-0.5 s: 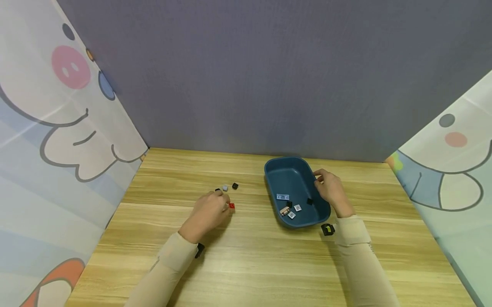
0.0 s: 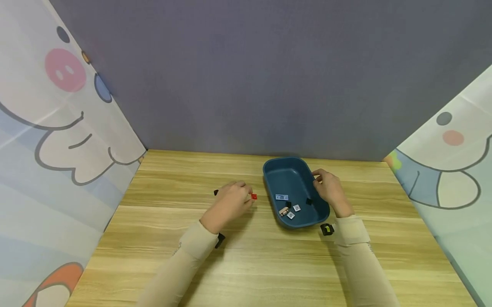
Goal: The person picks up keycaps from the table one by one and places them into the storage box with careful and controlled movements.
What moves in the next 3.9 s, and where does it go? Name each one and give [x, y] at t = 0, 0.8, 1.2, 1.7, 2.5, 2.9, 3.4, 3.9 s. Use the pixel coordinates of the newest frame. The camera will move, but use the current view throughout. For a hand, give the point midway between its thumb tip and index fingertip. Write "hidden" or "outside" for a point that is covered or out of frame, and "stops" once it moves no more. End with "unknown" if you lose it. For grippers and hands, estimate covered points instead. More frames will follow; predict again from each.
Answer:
red keycap: [254, 196] [274, 200] [284, 202] stops
left hand: [251, 200] [281, 199] [278, 200] [263, 195] [237, 190] [231, 191] stops

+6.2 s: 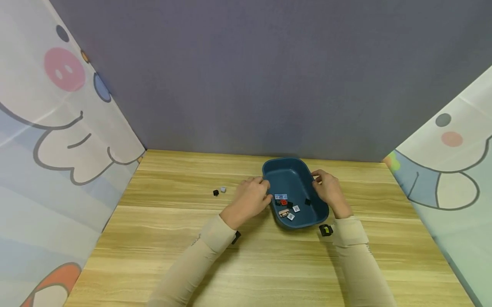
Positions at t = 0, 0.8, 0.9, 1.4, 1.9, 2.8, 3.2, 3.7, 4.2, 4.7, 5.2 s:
light gray keycap: [223, 189] [223, 189] [223, 189] [223, 189] [223, 189] [223, 189] [223, 188] [233, 185] [254, 188] [281, 197] [279, 201]
left hand: [270, 195] [236, 188] [233, 188] [221, 188] [219, 190] [219, 193] [220, 191] [230, 188] [251, 191] [278, 200] [282, 203]

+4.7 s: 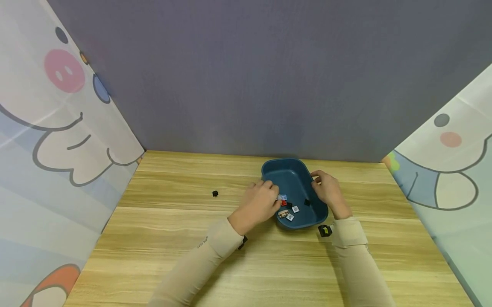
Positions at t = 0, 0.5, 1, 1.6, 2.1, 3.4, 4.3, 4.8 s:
black keycap: [215, 194] [215, 194] [215, 194] [215, 194] [215, 194] [215, 193] [218, 193] [243, 186]
left hand: [277, 201] [282, 204] [271, 202] [236, 194] [212, 195] [210, 197] [215, 197] [241, 190]

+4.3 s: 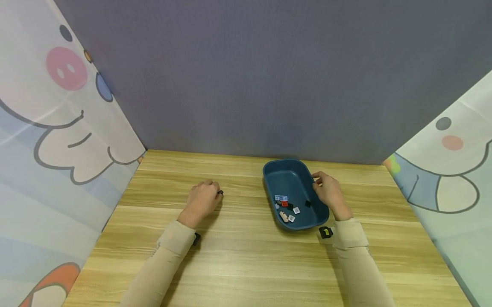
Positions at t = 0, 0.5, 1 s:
black keycap: [220, 193] [245, 187] [271, 185]
left hand: [217, 197] [243, 191] [268, 189]

